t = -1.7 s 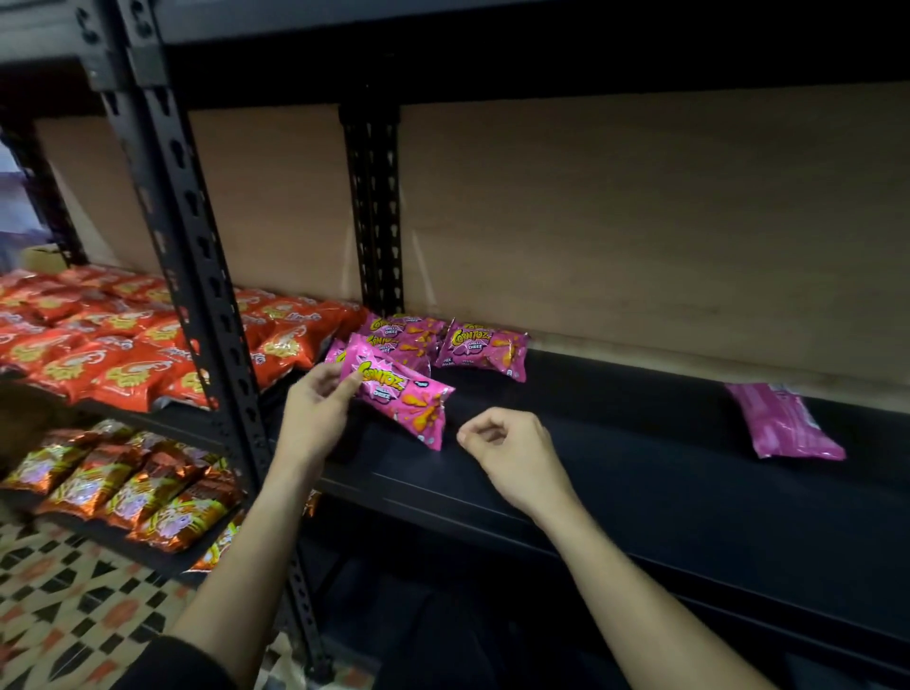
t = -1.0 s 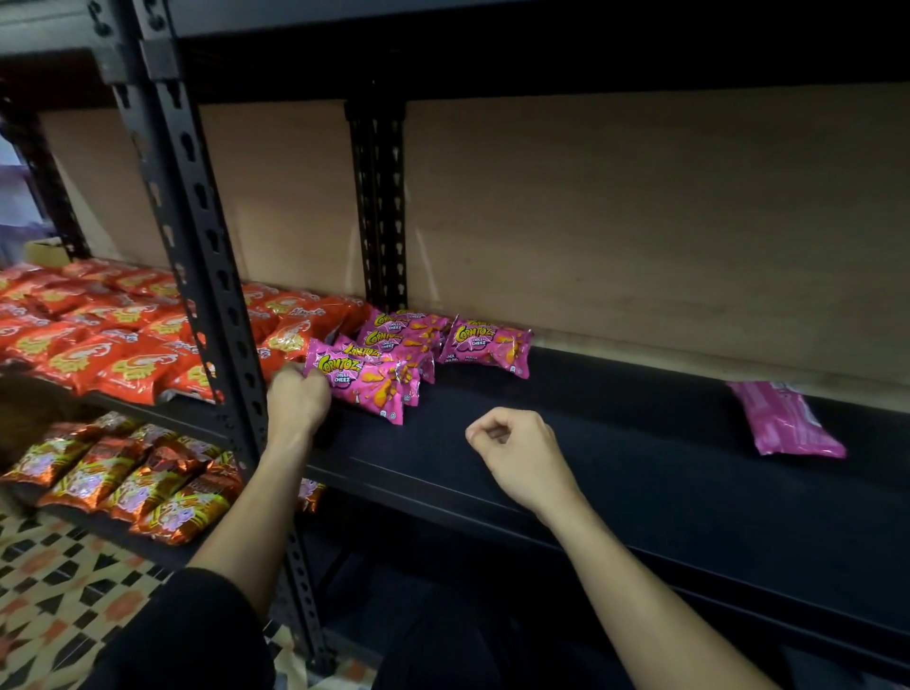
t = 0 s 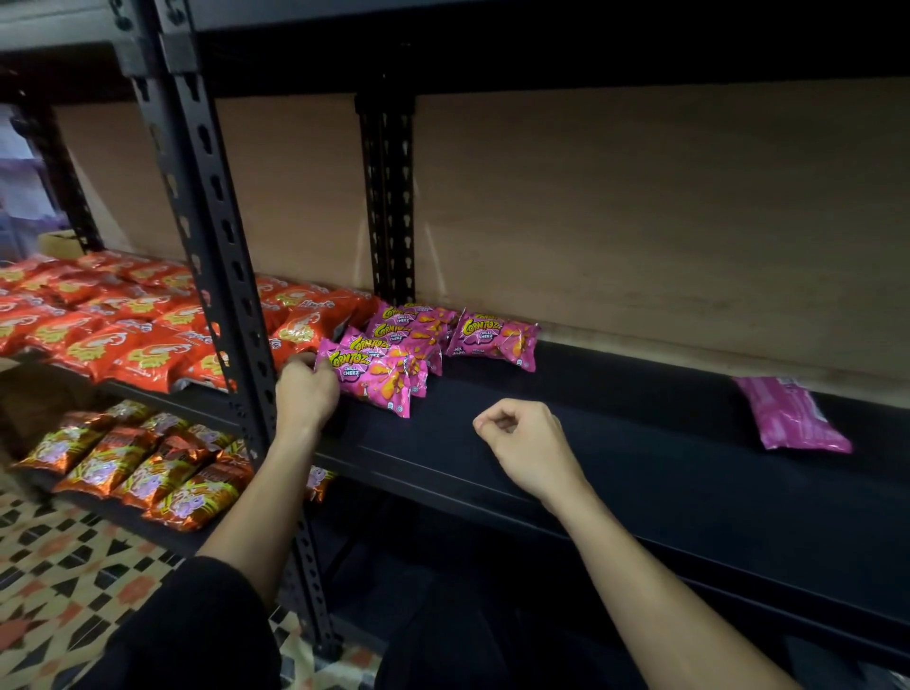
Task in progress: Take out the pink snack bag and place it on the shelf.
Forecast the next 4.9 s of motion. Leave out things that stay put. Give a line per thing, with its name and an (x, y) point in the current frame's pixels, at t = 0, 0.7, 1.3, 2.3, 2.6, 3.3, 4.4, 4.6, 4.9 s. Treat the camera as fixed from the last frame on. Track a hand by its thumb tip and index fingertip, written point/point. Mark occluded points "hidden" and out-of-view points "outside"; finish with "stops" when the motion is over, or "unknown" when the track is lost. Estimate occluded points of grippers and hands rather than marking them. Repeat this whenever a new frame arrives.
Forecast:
pink snack bag: (792, 414) (792, 414) (755, 403) (645, 382) (573, 360) (493, 351) stops
left hand: (321, 356)/(317, 361) (552, 402)/(548, 382) (635, 425)/(631, 400) (626, 393)/(614, 380) (546, 358)/(517, 347) (471, 349)/(441, 329) (445, 355)/(431, 331) (445, 354)/(432, 324) (449, 339)/(436, 317)
right hand: (481, 422)/(474, 431) (709, 421)/(708, 412) (731, 428)/(754, 394) (678, 386)/(662, 393) (595, 363)/(594, 366) (508, 355)/(510, 360) (514, 360)/(523, 367) (513, 359)/(522, 366) (510, 366)/(523, 366)

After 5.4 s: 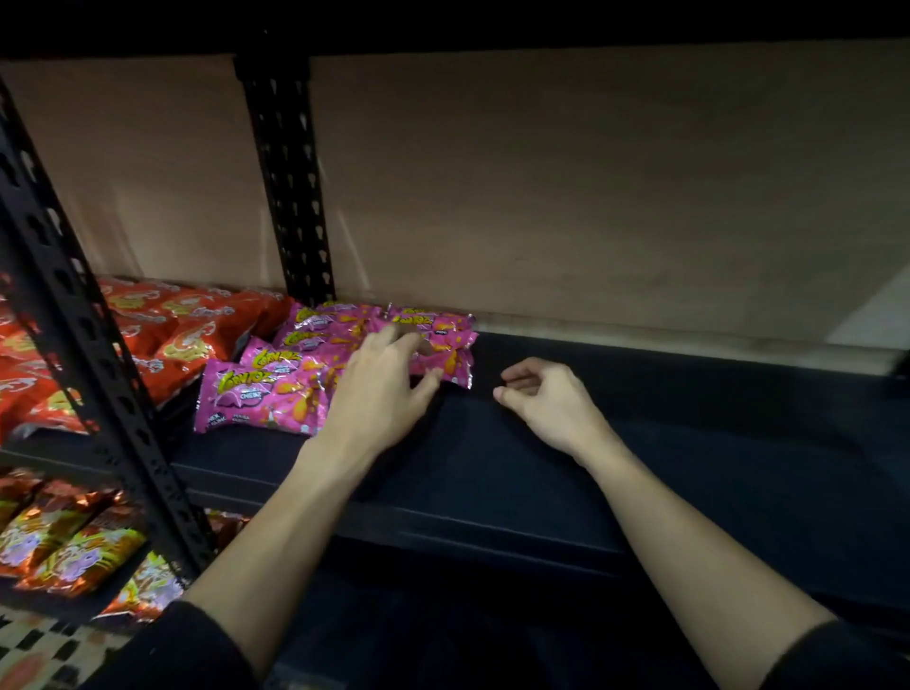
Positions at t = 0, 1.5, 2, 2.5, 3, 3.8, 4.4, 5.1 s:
left hand: (437, 371)/(425, 358) outside outside outside outside outside outside outside
right hand: (494, 391)/(501, 381) outside outside outside outside outside outside outside

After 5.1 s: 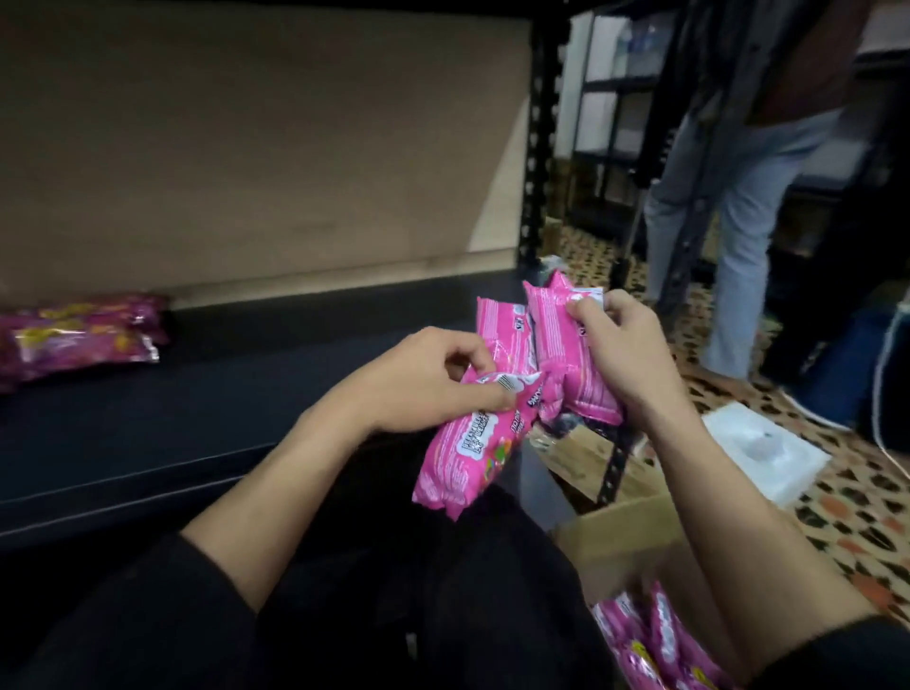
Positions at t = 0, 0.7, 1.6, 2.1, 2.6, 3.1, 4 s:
pink snack bag: (472, 452) (304, 356) (303, 304) (209, 278) (70, 306) (44, 339) (47, 344)
pink snack bag: (505, 336) (314, 319) (308, 312) stops
pink snack bag: (569, 356) (404, 332) (406, 323) stops
pink snack bag: (576, 296) (401, 289) (424, 279) (438, 294) stops
left hand: (521, 404)/(494, 394) (334, 333)/(329, 353) (321, 289)/(329, 299) (190, 291)/(211, 298) (72, 329)/(70, 293) (42, 360)/(31, 323) (47, 363)/(39, 322)
right hand: (572, 302)/(578, 328) (387, 289)/(404, 299) (400, 276)/(416, 274) (252, 301)/(250, 298) (141, 331)/(148, 302) (95, 361)/(113, 336) (105, 362)/(125, 349)

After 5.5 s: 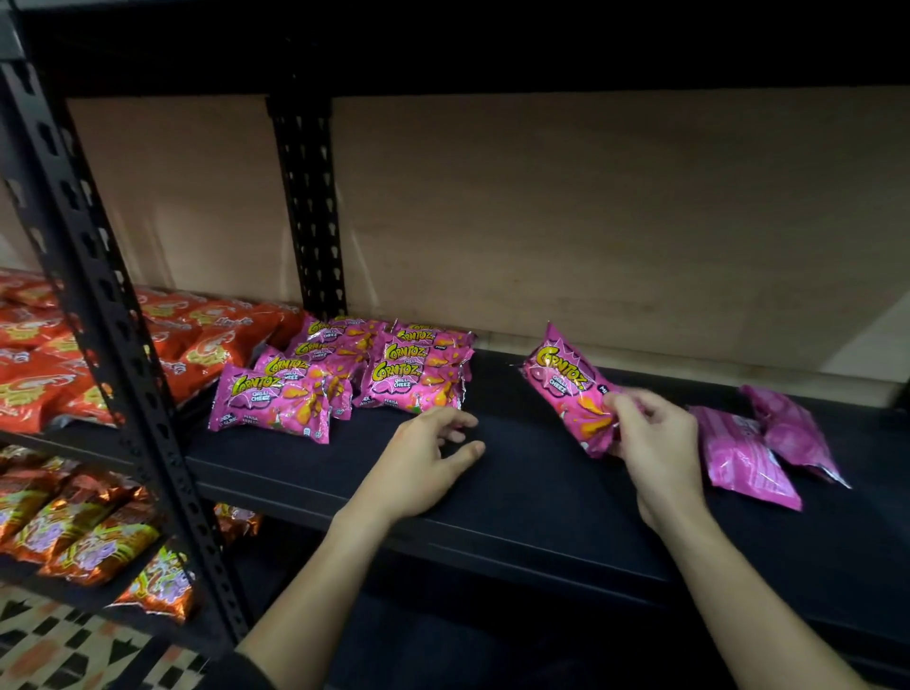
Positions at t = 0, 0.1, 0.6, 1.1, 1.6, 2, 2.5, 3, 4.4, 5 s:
pink snack bag: (573, 391) (559, 399) (453, 425) (403, 410) (396, 408) (396, 407) (396, 407) (410, 407) stops
pink snack bag: (742, 455) (742, 455) (742, 455) (742, 455) (742, 455) (742, 455) (742, 455) (742, 455) (581, 411) (552, 378)
left hand: (480, 445)/(478, 424) (480, 440)/(478, 420) (433, 401)/(419, 375) (387, 394)/(368, 375) (376, 412)/(374, 370) (373, 410)/(374, 364) (371, 396)/(369, 364) (488, 428)/(489, 405) (577, 448)/(577, 396) (563, 405)/(550, 361)
right hand: (606, 401)/(592, 398) (595, 403)/(576, 408) (492, 385)/(472, 426) (411, 429)/(421, 410) (406, 421)/(419, 411) (408, 428)/(420, 413) (421, 430)/(440, 410) (568, 440)/(570, 424) (612, 385)/(605, 407) (595, 393)/(614, 381)

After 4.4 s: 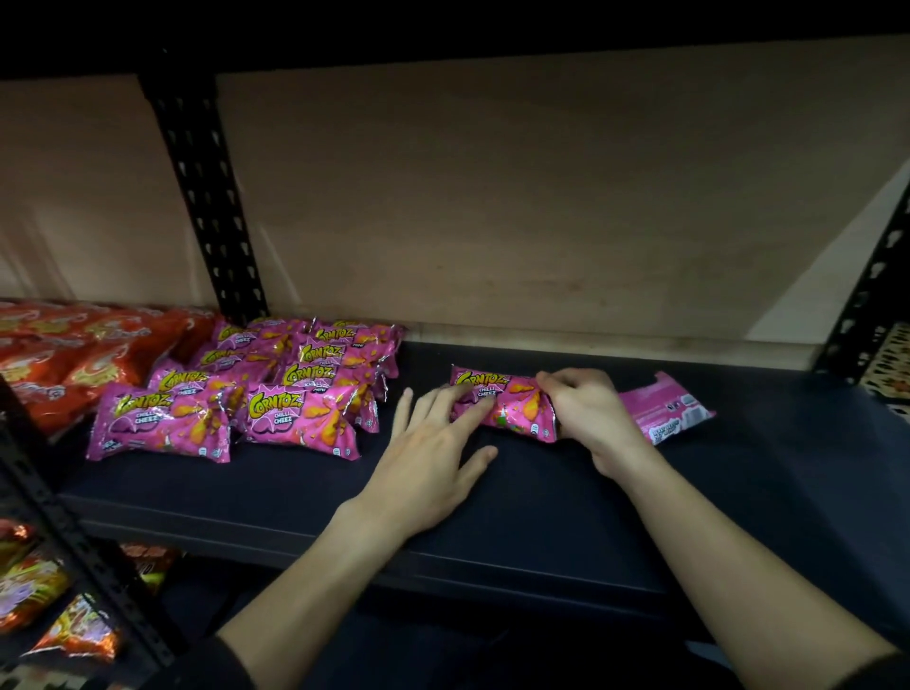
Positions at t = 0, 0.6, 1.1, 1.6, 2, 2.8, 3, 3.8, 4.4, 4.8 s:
pink snack bag: (505, 401) (479, 367) (466, 352) (463, 349) (459, 348) (441, 344) (441, 344) hidden hidden hidden
pink snack bag: (663, 410) (663, 410) (663, 410) (663, 410) (626, 411) (523, 346) (514, 335) (463, 340) (460, 355) (460, 357)
left hand: (494, 442)/(494, 387) (488, 396)/(475, 350) (476, 378)/(462, 336) (474, 372)/(460, 330) (490, 374)/(470, 333) (484, 332)/(489, 326) (505, 344)/(491, 338) (439, 338)/(432, 310) (435, 350)/(422, 322) (435, 349)/(429, 321)
right hand: (535, 371)/(530, 394) (518, 380)/(540, 366) (520, 389)/(537, 373) (514, 402)/(521, 387) (643, 397)/(627, 381) (538, 327)/(545, 324) (534, 323)/(540, 324) (500, 362)/(504, 366) (507, 373)/(503, 381) (508, 375)/(504, 381)

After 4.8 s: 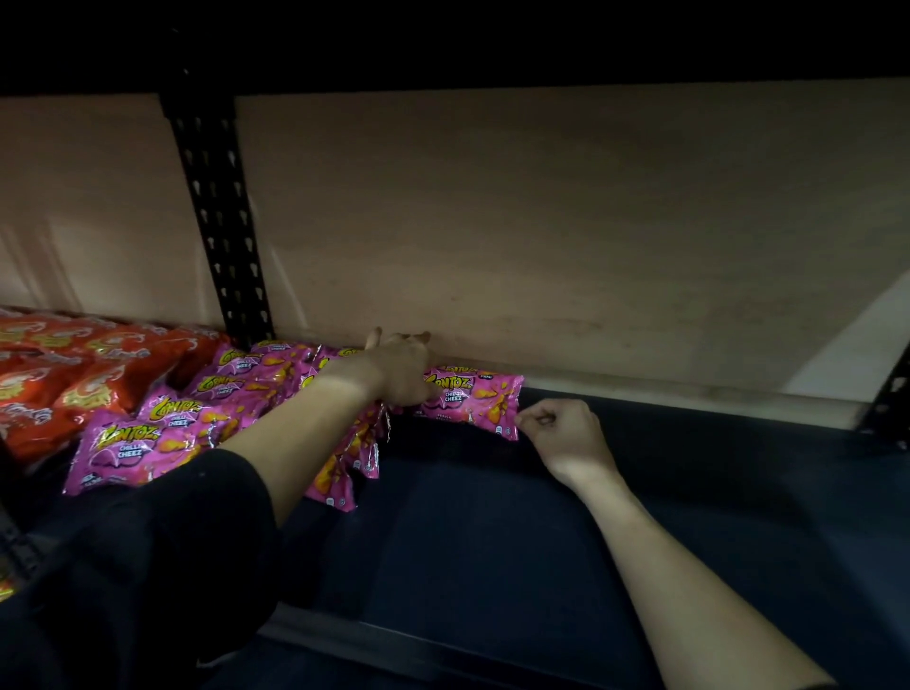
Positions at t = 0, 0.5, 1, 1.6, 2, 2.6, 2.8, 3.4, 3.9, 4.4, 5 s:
pink snack bag: (471, 400) (471, 402) (471, 431) hidden hidden hidden hidden hidden hidden hidden hidden
left hand: (444, 387)/(439, 355) (458, 381)/(456, 347) (663, 598)/(667, 536) outside outside outside outside outside outside outside outside
right hand: (522, 420)/(516, 426) (543, 430)/(534, 432) (741, 618)/(731, 577) outside outside outside outside unknown

